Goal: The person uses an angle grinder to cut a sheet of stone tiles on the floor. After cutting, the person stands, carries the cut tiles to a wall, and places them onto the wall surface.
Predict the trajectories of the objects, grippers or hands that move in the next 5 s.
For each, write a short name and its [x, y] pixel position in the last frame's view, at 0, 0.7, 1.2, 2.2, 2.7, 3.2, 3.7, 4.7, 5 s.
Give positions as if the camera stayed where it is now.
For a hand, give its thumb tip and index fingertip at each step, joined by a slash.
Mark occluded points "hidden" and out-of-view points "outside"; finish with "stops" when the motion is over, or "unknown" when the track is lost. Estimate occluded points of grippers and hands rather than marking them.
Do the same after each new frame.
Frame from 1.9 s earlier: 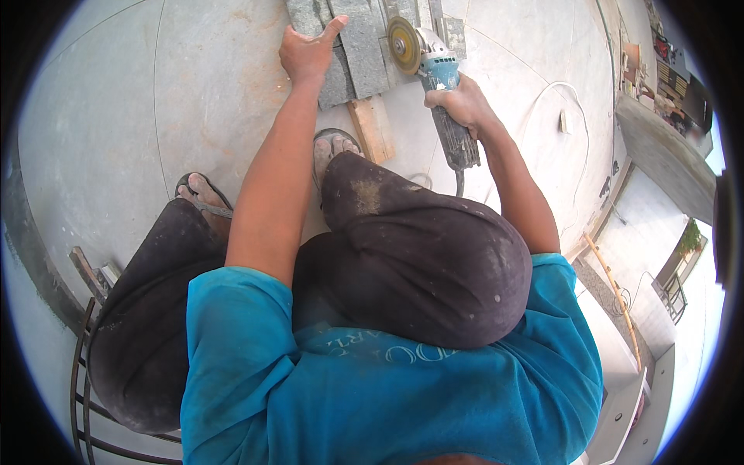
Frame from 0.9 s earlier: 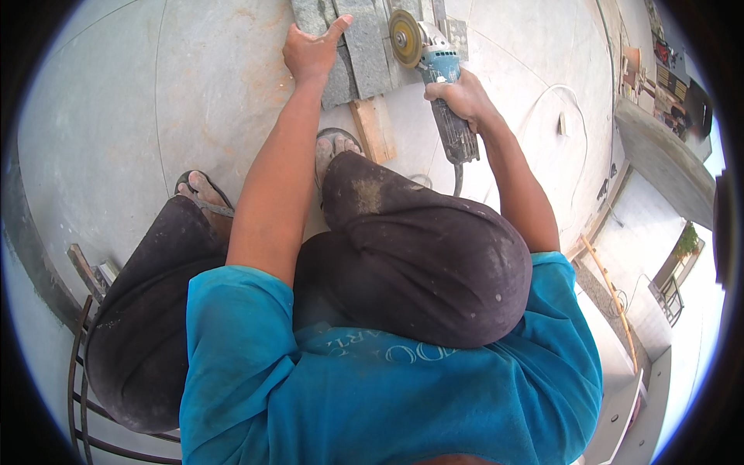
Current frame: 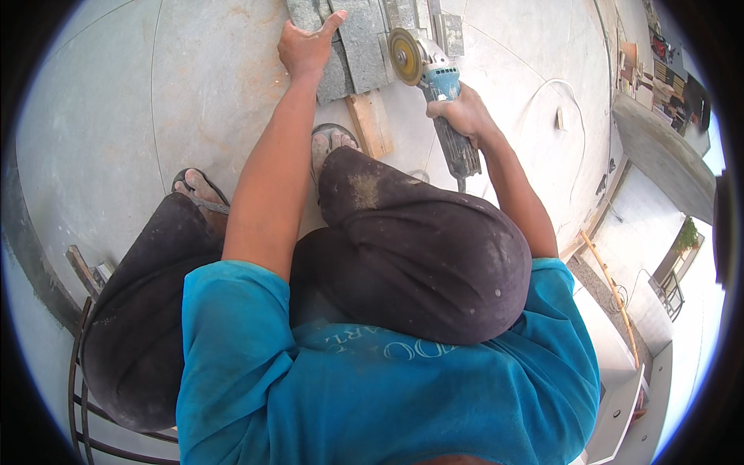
blue angle grinder: [443, 99] [447, 115] [447, 118] [444, 85] [443, 91] [447, 111] [448, 122] [439, 81] [442, 77]
left hand: [346, 17]/[308, 26] [347, 17]/[308, 25] [346, 21]/[307, 24] [349, 20]/[308, 24] [346, 20]/[305, 24] [360, 9]/[313, 19] [359, 10]/[312, 19] [346, 18]/[303, 23] [352, 18]/[311, 29]
right hand: [432, 111]/[435, 97] [436, 131]/[439, 115] [436, 133]/[439, 117] [430, 97]/[434, 85] [431, 104]/[434, 92] [436, 124]/[439, 110] [437, 136]/[440, 121] [426, 94]/[429, 83] [426, 91]/[431, 81]

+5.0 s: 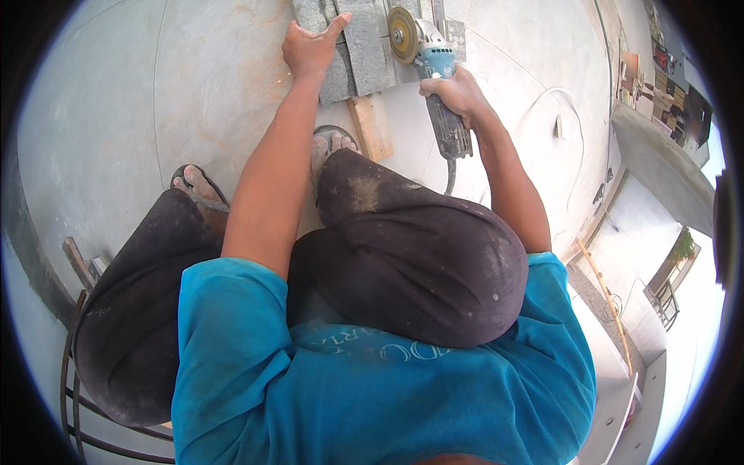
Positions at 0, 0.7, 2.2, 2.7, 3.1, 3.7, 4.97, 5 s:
blue angle grinder: [439, 78] [437, 85] [441, 119] [435, 100] [434, 89] [441, 114] [436, 99] [436, 101]
right hand: [424, 91]/[428, 82] [424, 97]/[427, 88] [431, 135]/[435, 121] [424, 114]/[430, 104] [422, 101]/[427, 94] [429, 130]/[434, 117] [424, 113]/[429, 104] [425, 115]/[430, 105]

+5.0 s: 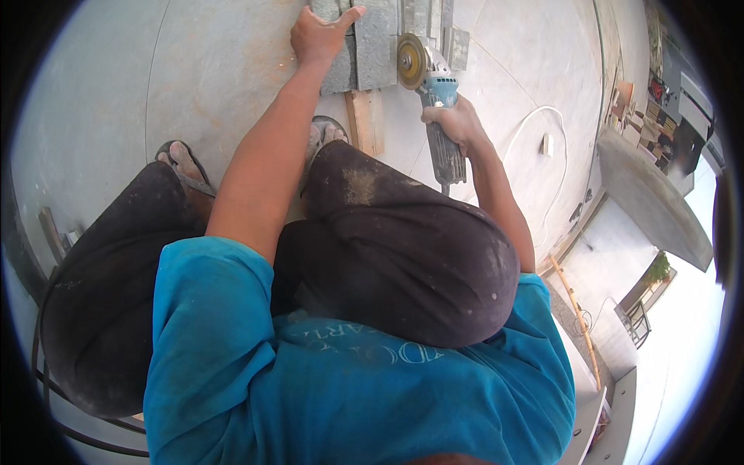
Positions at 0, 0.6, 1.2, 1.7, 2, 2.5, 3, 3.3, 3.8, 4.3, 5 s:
blue angle grinder: [439, 103] [440, 123] [438, 107] [440, 120] [440, 117] [439, 119] [438, 121] [463, 118] [494, 95] [499, 93] [484, 90]
grey stacked-stone tile panel: [355, 27] [356, 27] [356, 29] [356, 28] [356, 28] [356, 27] [360, 22] [357, 14] outside stops
left hand: [372, 11]/[320, 19] [369, 13]/[322, 18] [370, 14]/[322, 19] [369, 14]/[322, 18] [369, 13]/[322, 18] [369, 12]/[323, 16] [370, 6]/[325, 10] [366, 7]/[315, 7] [457, 146]/[432, 123] [465, 133]/[439, 112] [464, 138]/[446, 116]
right hand: [427, 116]/[432, 107] [428, 137]/[433, 125] [425, 120]/[431, 111] [427, 133]/[432, 121] [426, 128]/[431, 117] [426, 131]/[431, 120] [425, 131]/[431, 120] [449, 127]/[452, 117] [487, 94]/[480, 89] [497, 86]/[486, 82] [471, 88]/[471, 88]

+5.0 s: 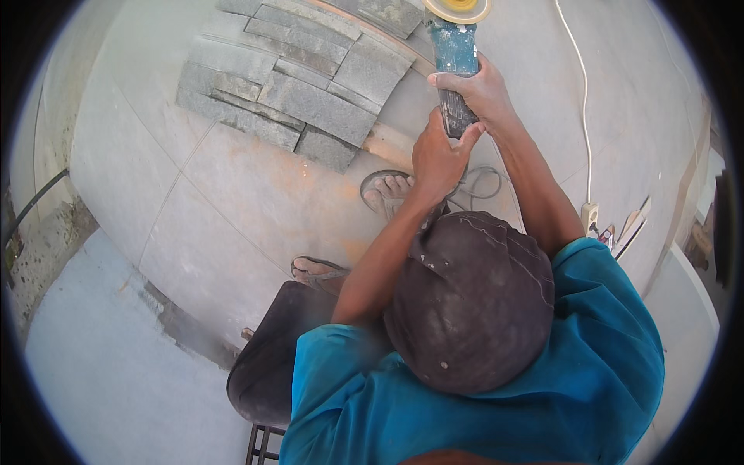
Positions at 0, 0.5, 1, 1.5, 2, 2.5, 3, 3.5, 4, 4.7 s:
blue angle grinder: [456, 56] [477, 30] [464, 25] [459, 38] [466, 24] [464, 23] [488, 51] [469, 35] [441, 1] [461, 19]
grey stacked-stone tile panel: [273, 99] [279, 92] [275, 91] [277, 110] [274, 105] [271, 106] [276, 112] [272, 113] [280, 117] [277, 108]
left hand: [480, 132]/[453, 118] [269, 92]/[264, 126] [263, 94]/[268, 116] [264, 117]/[267, 128] [260, 115]/[265, 119] [261, 117]/[261, 120] [265, 123]/[264, 128] [265, 129]/[260, 133] [276, 132]/[269, 135] [274, 122]/[265, 118]
right hand: [439, 76]/[449, 61] [463, 45]/[477, 28] [454, 39]/[466, 16] [449, 51]/[462, 26] [456, 35]/[471, 9] [454, 33]/[464, 12] [471, 69]/[481, 45] [462, 53]/[471, 37] [440, 20]/[446, 1] [447, 20]/outside

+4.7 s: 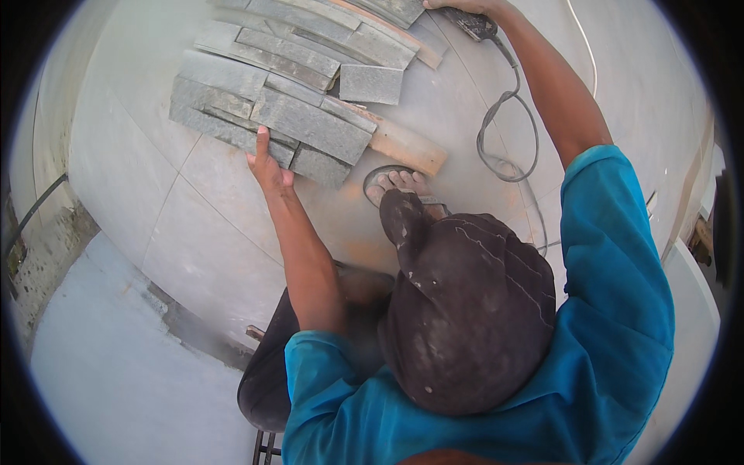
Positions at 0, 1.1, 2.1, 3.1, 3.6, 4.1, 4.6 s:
blue angle grinder: [459, 14] [451, 8] outside stops
grey stacked-stone tile panel: [267, 114] [266, 117] [263, 122] [266, 122] [265, 130] [231, 158] [214, 182]
narrow grey stone tile strip: [293, 58] [293, 58] [293, 58] [277, 67] [268, 75] [310, 39] [293, 36]
left hand: [265, 129]/[256, 124] [264, 129]/[257, 123] [261, 136]/[251, 129] [259, 133]/[251, 127] [256, 151]/[255, 142] [225, 178]/[221, 172] [203, 204]/[204, 186]
right hand: [444, 15]/outside [451, 22]/outside [391, 13]/outside [266, 86]/[301, 47] [264, 89]/[291, 62] [304, 63]/[334, 31] [308, 65]/[328, 30]

